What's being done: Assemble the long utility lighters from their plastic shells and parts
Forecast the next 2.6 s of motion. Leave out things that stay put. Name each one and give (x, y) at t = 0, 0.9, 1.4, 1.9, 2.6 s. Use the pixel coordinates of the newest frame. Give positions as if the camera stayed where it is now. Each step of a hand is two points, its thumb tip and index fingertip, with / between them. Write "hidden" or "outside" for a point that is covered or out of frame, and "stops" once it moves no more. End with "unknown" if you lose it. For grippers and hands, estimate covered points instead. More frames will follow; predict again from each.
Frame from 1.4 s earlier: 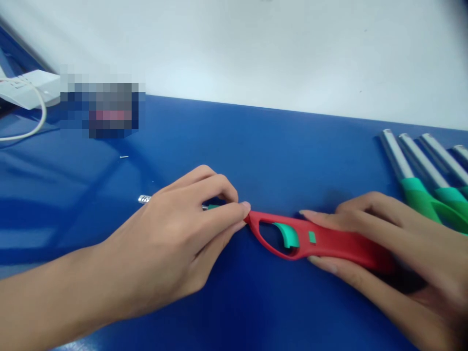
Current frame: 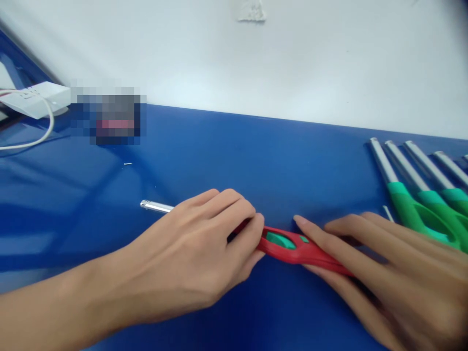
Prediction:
red utility lighter with teal trigger: (282, 245) (278, 258) (272, 260) (252, 229) (259, 221)
left hand: (260, 232)/(252, 230) (247, 226)/(238, 251) (230, 227)/(232, 249) (223, 208)/(239, 219) (248, 231)/(243, 203)

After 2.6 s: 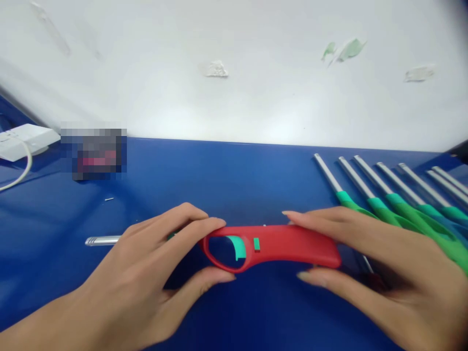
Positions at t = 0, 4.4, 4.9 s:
red utility lighter with teal trigger: (235, 247) (245, 247) (245, 247)
small screwdriver with clear and red handle: (373, 277) (373, 277) (364, 249)
right hand: (303, 261)/(290, 220) (349, 224)/(361, 236) (345, 222)/(346, 233)

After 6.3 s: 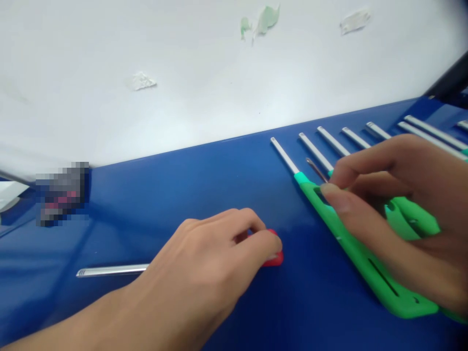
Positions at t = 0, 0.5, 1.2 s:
red utility lighter with teal trigger: (241, 244) (230, 250) (235, 261)
small screwdriver with clear and red handle: (331, 187) (322, 195) (317, 190)
left hand: (250, 244)/(272, 264) (243, 240)/(264, 258) (256, 240)/(277, 262)
right hand: (327, 195)/(333, 192) (313, 200)/(316, 197) (318, 200)/(320, 195)

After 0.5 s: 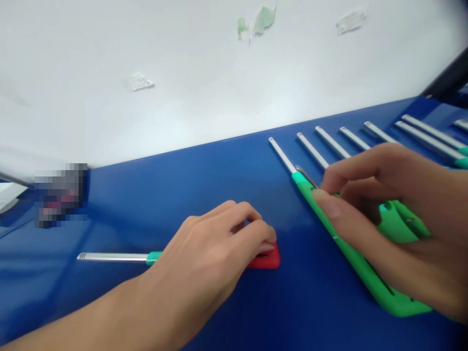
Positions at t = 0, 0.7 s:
red utility lighter with teal trigger: (230, 250) (235, 260)
left hand: (244, 239)/(265, 257) (257, 239)/(278, 261)

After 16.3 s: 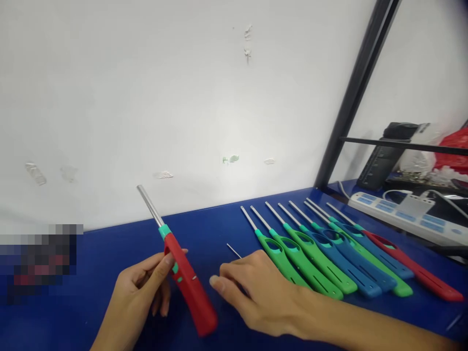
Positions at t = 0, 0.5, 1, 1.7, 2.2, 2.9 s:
red utility lighter with teal trigger: (178, 263) (182, 280) (181, 287) (183, 264) (193, 263) (196, 274)
left hand: (185, 249)/(182, 270) (193, 260)/(186, 278) (182, 262)/(185, 274) (185, 249)/(182, 245) (196, 260)/(191, 257) (201, 284)/(191, 283)
right hand: (203, 294)/(222, 297) (214, 276)/(225, 268) (219, 284)/(233, 280) (229, 264)/(229, 256) (226, 272)/(220, 265) (227, 266)/(227, 258)

